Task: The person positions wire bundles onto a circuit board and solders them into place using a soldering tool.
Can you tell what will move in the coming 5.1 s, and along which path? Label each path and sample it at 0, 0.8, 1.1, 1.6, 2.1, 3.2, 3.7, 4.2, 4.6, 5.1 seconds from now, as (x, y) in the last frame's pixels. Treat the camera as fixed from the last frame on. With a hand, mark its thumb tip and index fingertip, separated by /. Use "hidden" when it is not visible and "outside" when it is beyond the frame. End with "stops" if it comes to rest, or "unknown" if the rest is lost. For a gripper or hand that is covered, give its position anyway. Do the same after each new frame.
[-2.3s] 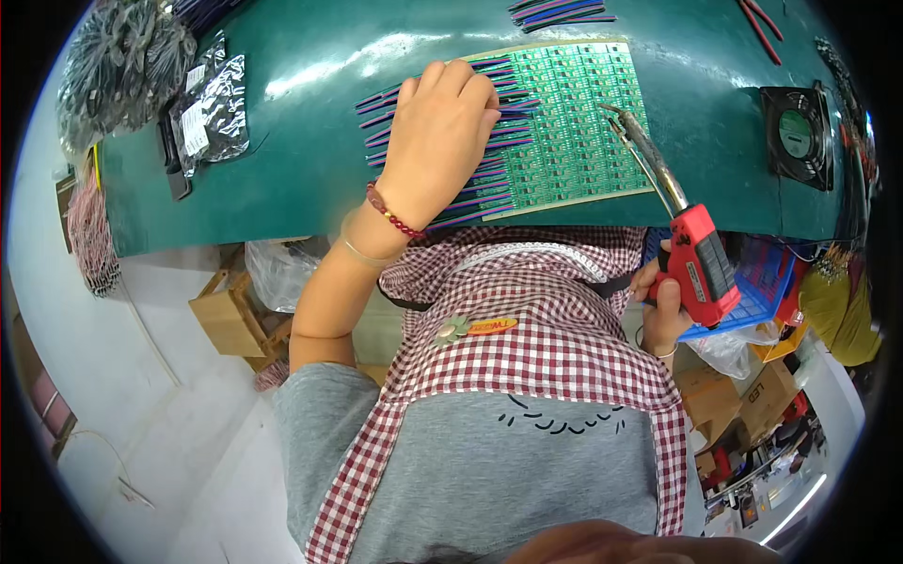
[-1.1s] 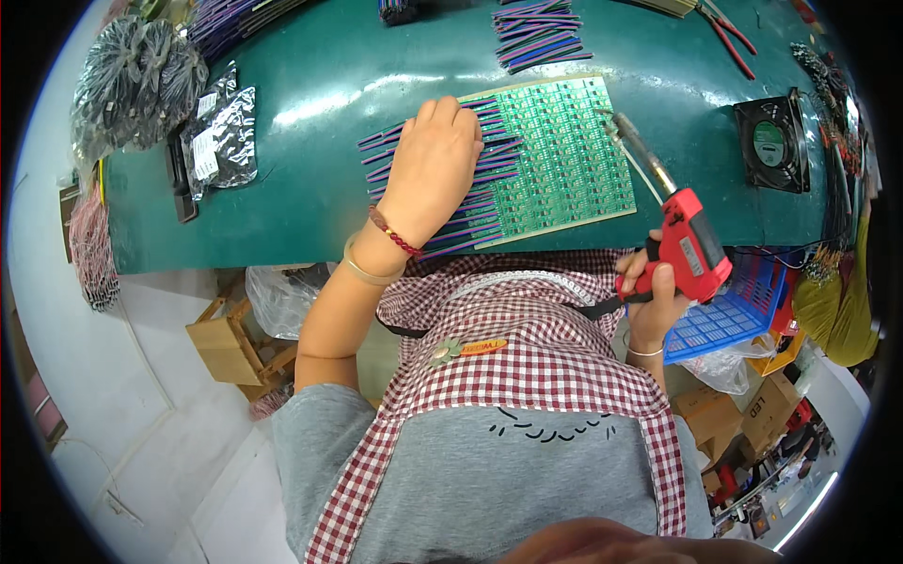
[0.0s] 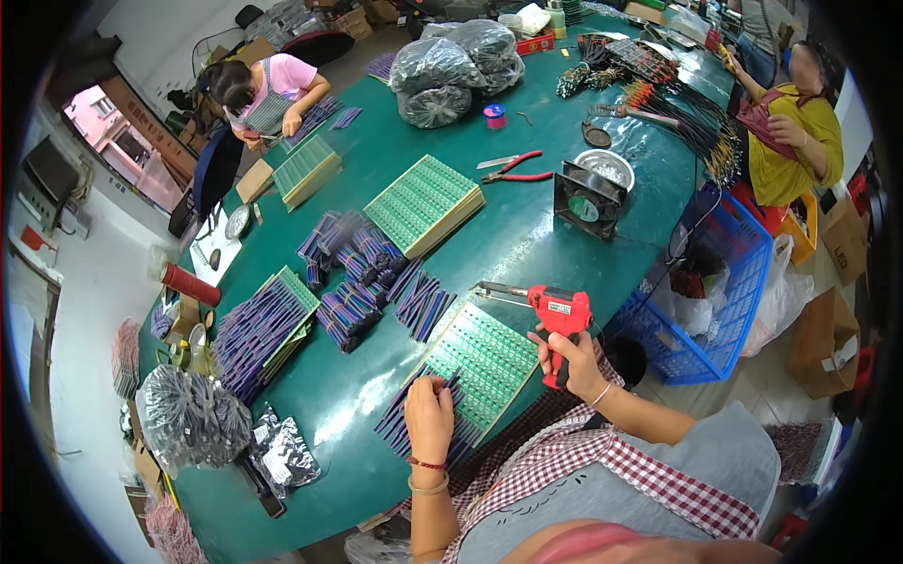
short multicolored ribbon wire: (443, 385) (420, 394) (457, 405) hidden hidden hidden hidden hidden hidden hidden
left hand: (444, 390)/(439, 385) (419, 399)/(417, 396) (459, 412)/(460, 406) (473, 411)/(476, 404) (475, 406)/(474, 396) (482, 402)/(481, 394) (483, 404)/(480, 394) (494, 397)/(490, 402) (485, 400)/(482, 407) (481, 402)/(476, 407)
right hand: (553, 334)/(541, 329) (546, 333)/(534, 333) (545, 333)/(534, 330) (545, 328)/(532, 324) (545, 322)/(532, 319) (554, 324)/(542, 319) (554, 321)/(542, 316) (559, 317)/(549, 315) (556, 320)/(542, 316) (555, 324)/(541, 322)

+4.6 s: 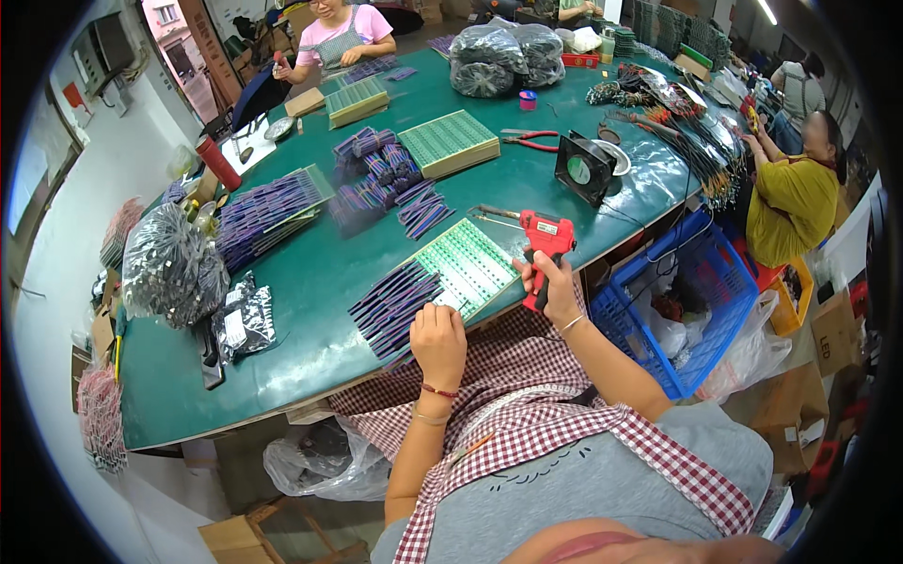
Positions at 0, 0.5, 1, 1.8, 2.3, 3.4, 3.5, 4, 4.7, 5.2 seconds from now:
red soldering gun: (538, 228) (535, 229) (537, 234) (537, 233) (546, 240) (551, 288) (556, 281) (516, 265) (514, 272) (526, 258)
left hand: (456, 312)/(451, 317) (451, 313)/(446, 315) (450, 318)/(446, 321) (444, 317)/(441, 319) (442, 314)/(440, 312) (435, 319)/(443, 302) (444, 322)/(451, 311) (492, 319)/(485, 320) (494, 322)/(489, 322) (476, 325)/(473, 319)
right hand: (538, 251)/(526, 250) (536, 252)/(525, 252) (537, 258)/(525, 256) (537, 257)/(524, 253) (546, 263)/(534, 257) (561, 312)/(546, 310) (555, 309)/(546, 302) (503, 309)/(504, 305) (503, 310)/(503, 308) (512, 302)/(513, 279)

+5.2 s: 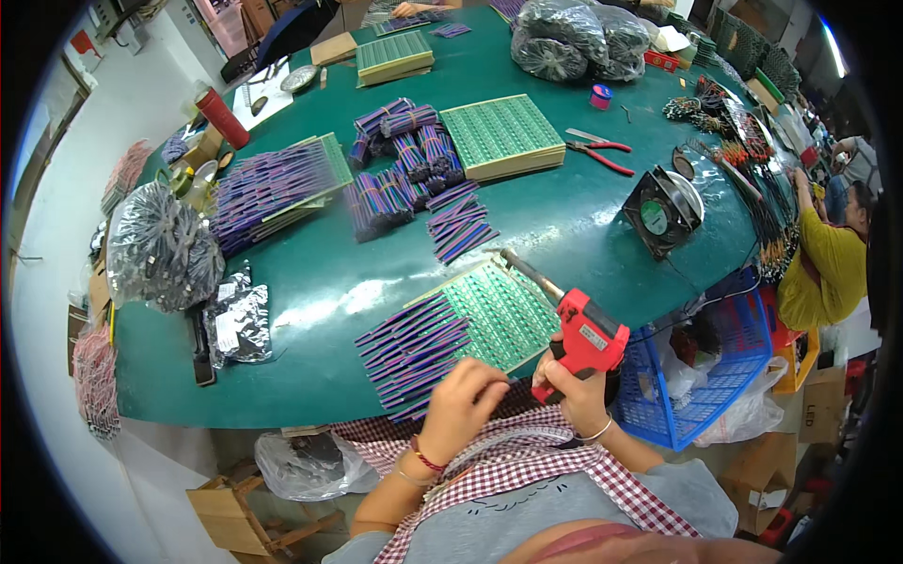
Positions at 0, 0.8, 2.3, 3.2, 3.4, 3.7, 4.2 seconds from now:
red soldering gun: (576, 316) (592, 353) (591, 376) stops
short multicolored ribbon wire: (499, 382) (459, 348) stops
left hand: (503, 384)/(501, 377) (463, 363)/(467, 349) stops
right hand: (547, 365)/(555, 335) (597, 385)/(581, 369) (585, 416)/(583, 410) (588, 415)/(586, 411) (588, 415)/(585, 411) (588, 418)/(586, 412) (589, 424)/(587, 413)

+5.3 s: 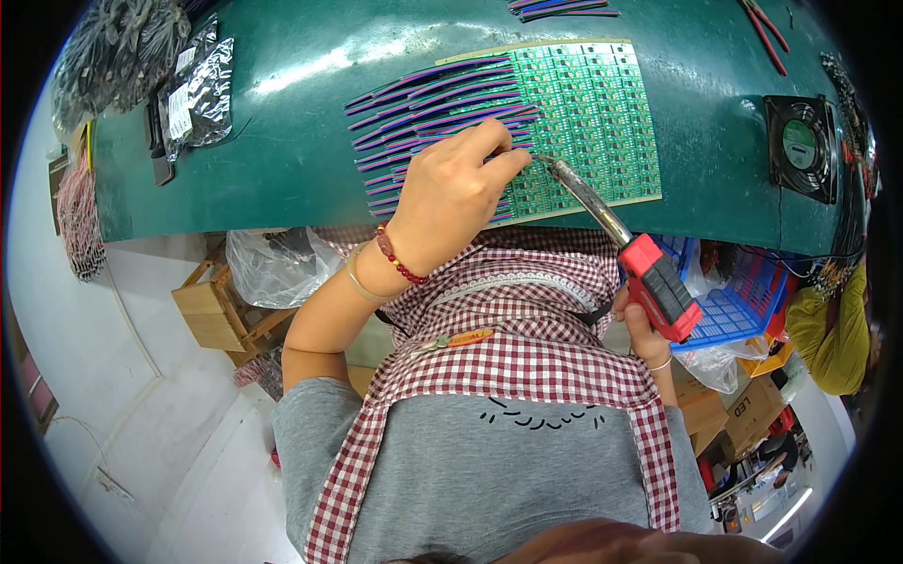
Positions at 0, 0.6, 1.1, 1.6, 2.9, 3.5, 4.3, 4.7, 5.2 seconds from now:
red soldering gun: (642, 261) (647, 262) (642, 260) (653, 261) (644, 263) (657, 261) (681, 256) (691, 253) (713, 239)
short multicolored ribbon wire: (488, 117) (488, 117) (488, 117) (488, 117) (488, 117) (488, 117) (503, 116) (510, 118) hidden
short multicolored ribbon wire: (485, 111) (485, 111) (485, 111) (485, 111) (485, 111) (485, 111) (503, 110) (512, 112) (517, 111)
right hand: (616, 305)/(616, 293) (620, 306)/(618, 289) (614, 304)/(615, 289) (623, 306)/(622, 292) (618, 308)/(618, 290) (624, 307)/(625, 285) (654, 305)/(652, 259) (664, 297)/(658, 254) (694, 283)/(680, 240)

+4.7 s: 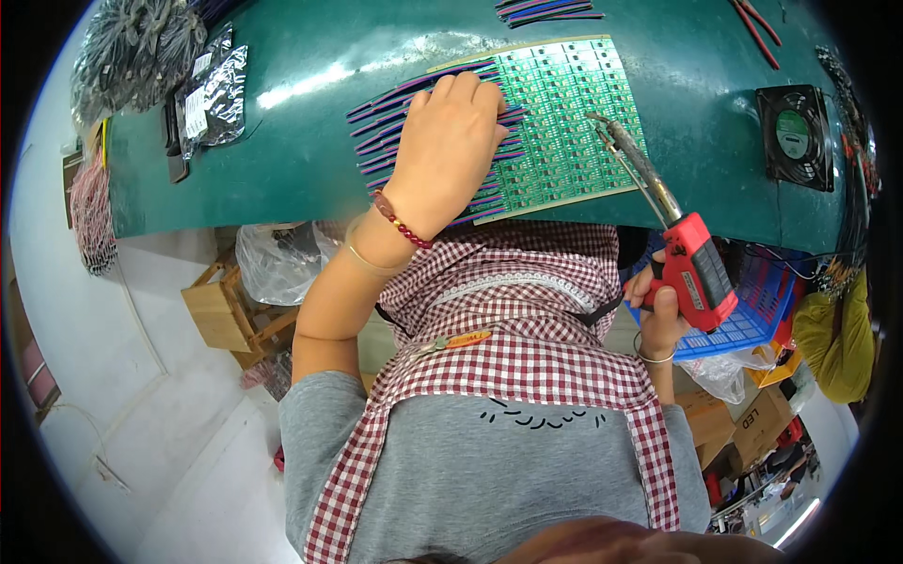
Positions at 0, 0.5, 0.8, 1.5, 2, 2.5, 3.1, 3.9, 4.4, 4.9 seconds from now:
red soldering gun: (687, 245) (709, 230) (733, 235) (845, 307) (829, 251) (828, 220) (834, 302) (742, 240) (692, 253) (668, 196)
short multicolored ribbon wire: (502, 116) hidden hidden hidden hidden hidden hidden hidden (502, 160) (548, 214)
short multicolored ribbon wire: (504, 110) (510, 109) (513, 108) (521, 107) (512, 122) (500, 138) (508, 140) (511, 143) (488, 142) (488, 142)
left hand: (497, 125)/(493, 112) (497, 111)/(487, 100) (480, 136)/(473, 130) (523, 126)/(517, 111) (490, 133)/(507, 112) (471, 140)/(488, 122) (489, 131)/(490, 125) (499, 143)/(495, 140) (498, 171)/(504, 161) (545, 220)/(544, 210)
right hand: (661, 289)/(655, 249) (690, 274)/(676, 233) (714, 270)/(702, 235) (831, 316)/(831, 283) (817, 255)/(810, 237) (817, 224)/(808, 214) (813, 302)/(819, 277) (714, 277)/(709, 231) (672, 303)/(667, 243) (595, 237)/(614, 188)

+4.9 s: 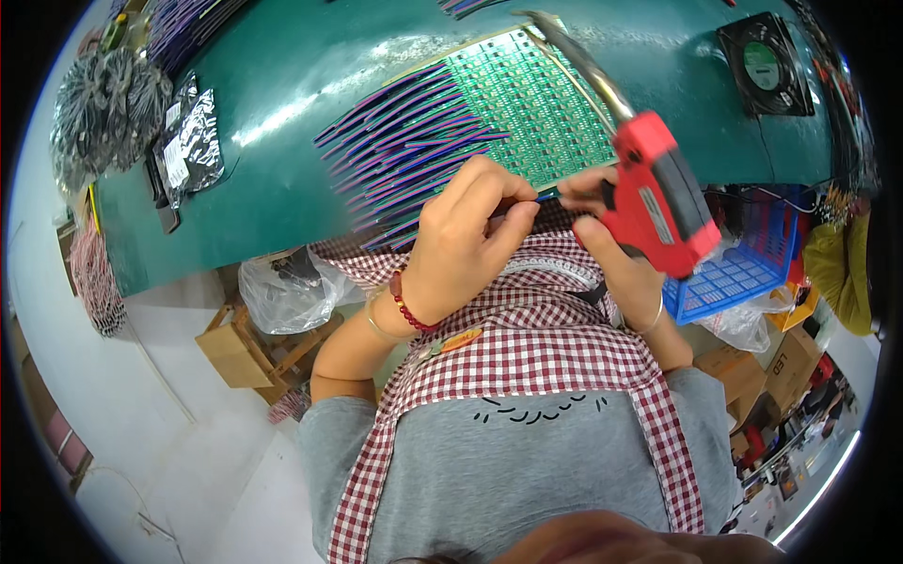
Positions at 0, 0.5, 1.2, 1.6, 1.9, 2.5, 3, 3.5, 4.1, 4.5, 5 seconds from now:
red soldering gun: (648, 158) (606, 154) (614, 155) (675, 195) (647, 224) (636, 237) (630, 239) (647, 239) (636, 239) (640, 241) (641, 245)
short multicolored ribbon wire: (529, 199) (517, 225) (523, 219) (463, 162) (472, 155) (478, 156) stops
left hand: (526, 206)/(523, 195) (535, 223)/(528, 216) (534, 220)/(529, 213) (469, 180)/(479, 168) (479, 173)/(488, 159) stops
right hand: (581, 213)/(592, 160) (552, 212)/(560, 189) (555, 208)/(557, 186) (656, 255)/(644, 202) (628, 281)/(626, 246) (614, 287)/(616, 272) (612, 284)/(614, 271) (620, 292)/(618, 276) (616, 290)/(615, 273) (617, 289)/(616, 276) (613, 291)/(615, 280)

